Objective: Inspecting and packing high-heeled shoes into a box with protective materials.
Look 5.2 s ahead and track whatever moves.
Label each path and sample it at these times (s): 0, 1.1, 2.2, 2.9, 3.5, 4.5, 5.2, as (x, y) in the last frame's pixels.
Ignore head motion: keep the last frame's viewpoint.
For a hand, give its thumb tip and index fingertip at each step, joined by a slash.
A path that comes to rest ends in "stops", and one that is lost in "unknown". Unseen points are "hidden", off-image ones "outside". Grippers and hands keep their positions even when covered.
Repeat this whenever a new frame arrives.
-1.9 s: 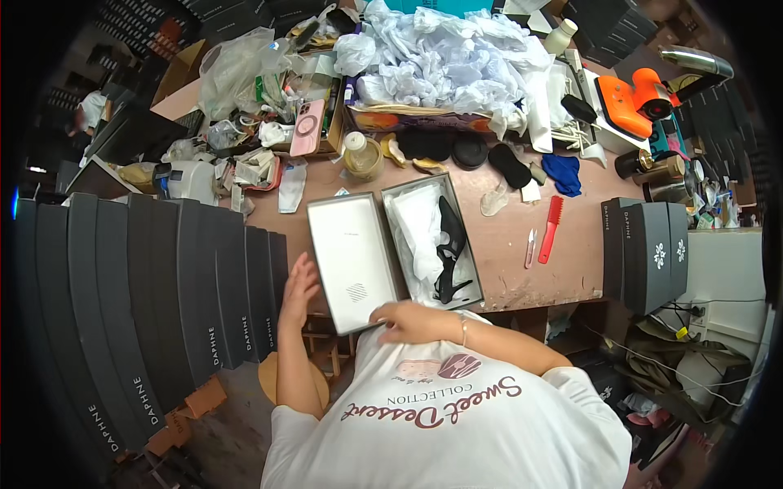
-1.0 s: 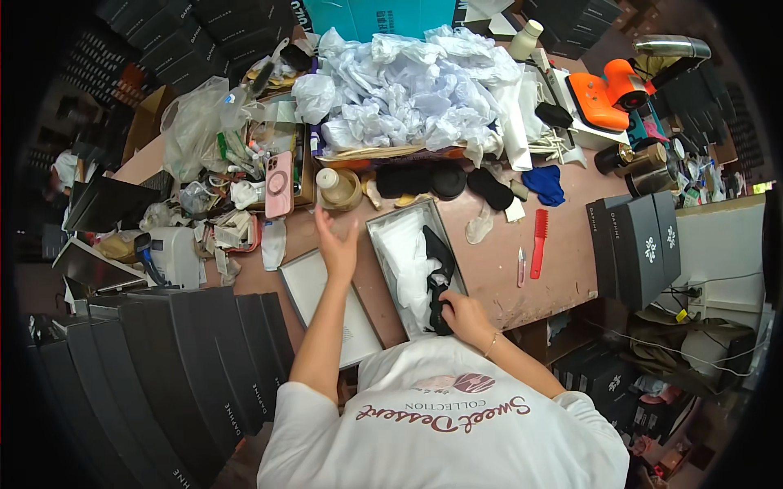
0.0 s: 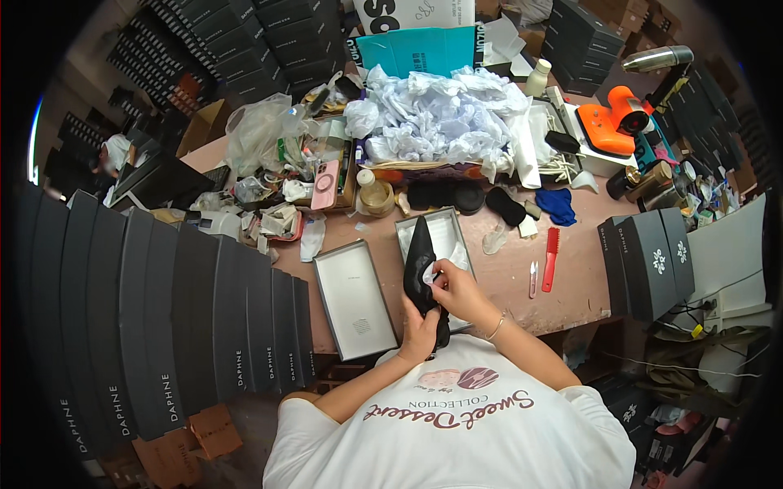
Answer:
black high-heeled shoe: (422, 274) (431, 291) (424, 309) (427, 305) (425, 284) (404, 267) (375, 293)
white tissue wrapping paper: (450, 251) (450, 251) (450, 251) (450, 251) (450, 251) (450, 251) (442, 279)
left hand: (436, 309)/(413, 278) (428, 299)/(430, 258) (413, 295)/(436, 297) (415, 304)/(417, 298) (315, 299)/(313, 306) (432, 297)/(402, 264) (360, 275)/(396, 274)
right hand: (429, 286)/(433, 275) (432, 300)/(438, 265) (431, 316)/(428, 286) (430, 316)/(425, 284) (430, 293)/(441, 257) (431, 290)/(429, 255) (453, 315)/(446, 292)

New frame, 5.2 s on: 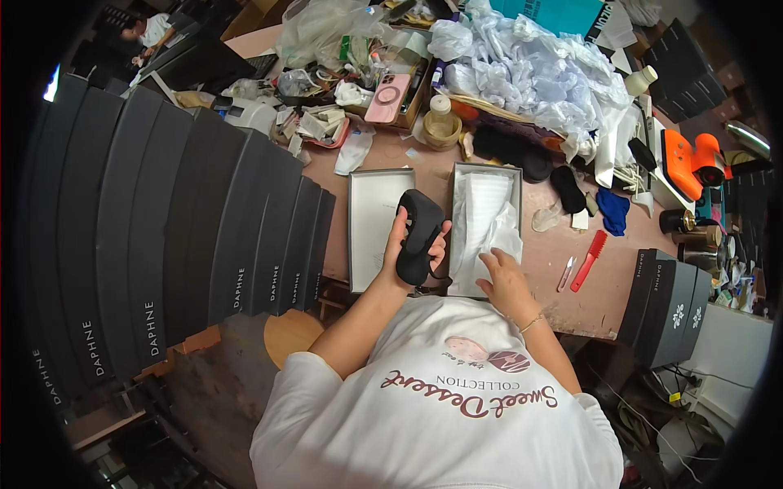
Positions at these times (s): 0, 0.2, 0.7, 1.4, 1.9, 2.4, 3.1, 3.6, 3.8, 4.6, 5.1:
black high-heeled shoe: (418, 235) (384, 220) (355, 203) stops
black high-heeled shoe: hidden hidden hidden hidden hidden hidden hidden (502, 217) (464, 240) (480, 240) (496, 240)
white tissue wrapping paper: (485, 238) (484, 245) (492, 237) (441, 212) (486, 258) (487, 275) (516, 224) (430, 216) stops
left hand: (404, 207)/(444, 219) (383, 206)/(391, 209) (471, 234)/(468, 205) (420, 190)/(434, 199) (468, 243)/(473, 235) (471, 255)/(474, 253) (403, 173)/(420, 168) (447, 217)/(468, 215) (461, 231)/(481, 239) (477, 274)/(480, 235) (488, 278)/(498, 241)
right hand: (483, 279)/(485, 254) (484, 287)/(491, 267) (495, 249)/(499, 240) (473, 248)/(481, 232) (521, 231)/(525, 224) (509, 272)/(505, 242) (584, 260)/(587, 249) (529, 266)/(531, 251) (521, 278)/(520, 254) (486, 241)/(500, 225) (504, 236)/(518, 210)

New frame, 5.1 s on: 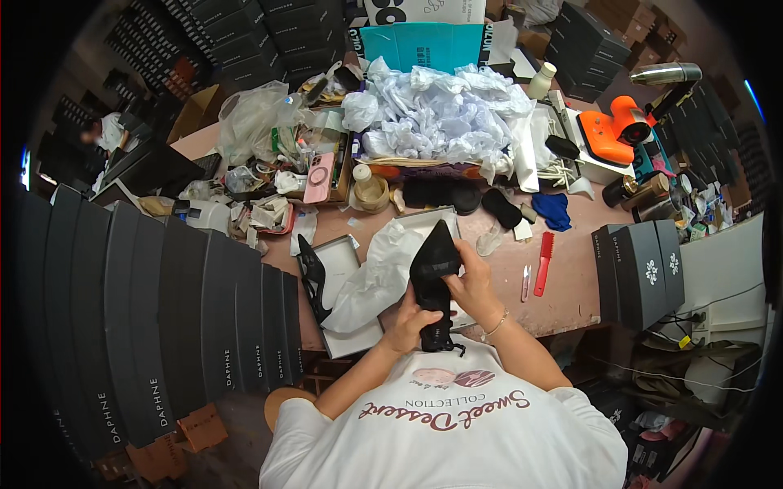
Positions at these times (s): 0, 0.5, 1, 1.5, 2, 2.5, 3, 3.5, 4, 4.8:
black high-heeled shoe: (434, 276) (414, 304) (410, 314) (417, 302) (389, 281) (414, 336) (403, 328) (437, 301) (416, 318) (400, 310)
black polishing sponge: (502, 208) (502, 208) (502, 208) (502, 208) (495, 203) (495, 231) (484, 199) (512, 251) (429, 252) (419, 364)
left hand: (437, 311)/(438, 277) (418, 317)/(413, 288) (421, 328)/(416, 297) (427, 328)/(413, 270) (385, 228)/(414, 226) (419, 281)/(427, 293) (395, 276)/(422, 277) (452, 245)/(475, 261) (410, 269)/(434, 264) (385, 272)/(412, 267)
right hand: (442, 271)/(446, 244) (450, 302)/(448, 283) (489, 271)/(492, 278) (432, 277)/(430, 264) (493, 218)/(499, 201) (497, 238)/(502, 219) (485, 199)/(485, 186) (523, 244)/(520, 228) (420, 286)/(423, 279) (418, 364)/(407, 361)

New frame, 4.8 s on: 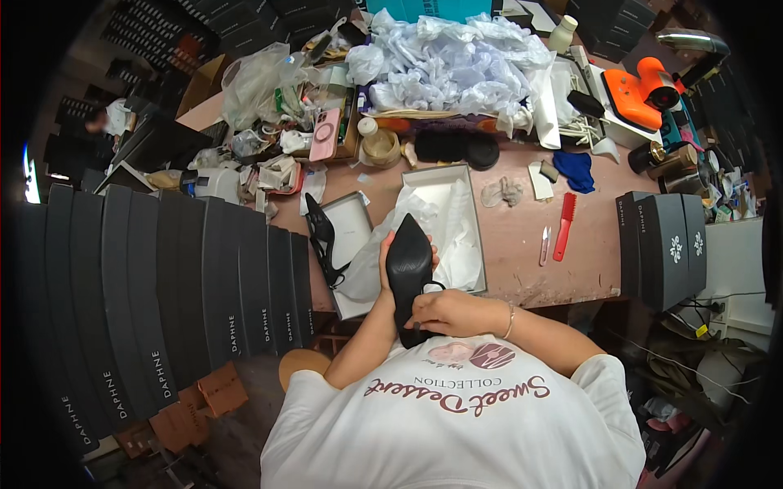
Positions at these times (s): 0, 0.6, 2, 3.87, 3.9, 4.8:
black high-heeled shoe: (323, 240) (323, 240) (404, 279) (354, 242) (347, 241) (331, 229)
black high-heeled shoe: (410, 271) (419, 275) (470, 247) stops
black polishing sponge: (423, 331) (427, 222) (416, 271) (379, 273) (385, 280) (387, 274)
left hand: (392, 232)/(420, 226) (401, 222)/(436, 224) (390, 247)/(417, 246) (311, 202)/(343, 197) (301, 200)/(332, 195) (283, 198)/(329, 177)
right hand: (422, 331)/(412, 327) (425, 236)/(425, 228) (410, 288)/(411, 276) (403, 280)/(388, 269) (411, 295)/(395, 284) (413, 291)/(392, 279)

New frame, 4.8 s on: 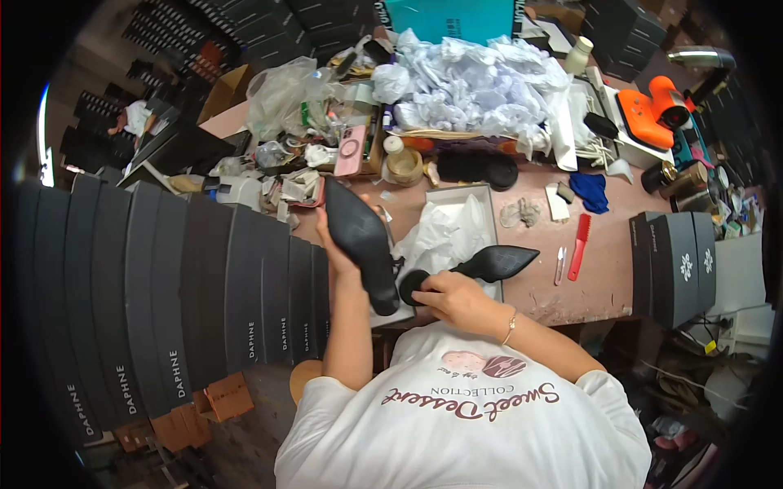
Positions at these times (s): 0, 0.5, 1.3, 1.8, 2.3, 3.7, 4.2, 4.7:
black high-heeled shoe: (362, 242) (392, 222) stops
black high-heeled shoe: (489, 264) (496, 260) (417, 221) (394, 221) (428, 230) (460, 252) (463, 267) (461, 264)
black polishing sponge: (414, 287) (544, 268) (439, 269) (468, 265) (445, 250) (540, 210) stops
left hand: (313, 210)/(358, 192) (470, 277)/(470, 250) (401, 220)/(439, 213) (390, 237)/(428, 200) (415, 227)/(450, 221) (458, 271)/(463, 257) (442, 289)/(445, 265) (441, 294)/(449, 293)
right hand: (435, 305)/(415, 292) (547, 268)/(548, 252) (452, 301)/(442, 276) (476, 281)/(468, 259) (450, 280)/(436, 263) (483, 291)/(477, 257) (464, 299)/(462, 292) (458, 299)/(457, 288)

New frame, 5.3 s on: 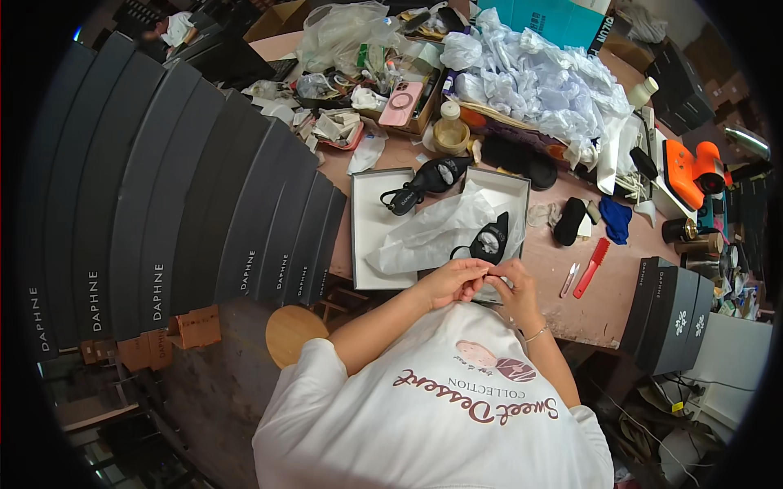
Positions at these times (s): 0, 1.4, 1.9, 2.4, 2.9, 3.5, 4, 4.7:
left hand: (485, 270)/(491, 272) (486, 281)/(486, 273) (479, 278)/(482, 275) (479, 279)/(482, 274) (480, 277)/(483, 272) (480, 278)/(484, 276) (475, 282)/(480, 277) (468, 272)/(474, 266)
right hand: (489, 278)/(491, 272) (497, 271)/(494, 272) (498, 270)/(496, 270) (496, 272)/(495, 271) (498, 272)/(496, 272) (498, 272)/(497, 272) (481, 282)/(480, 276) (478, 272)/(474, 269)

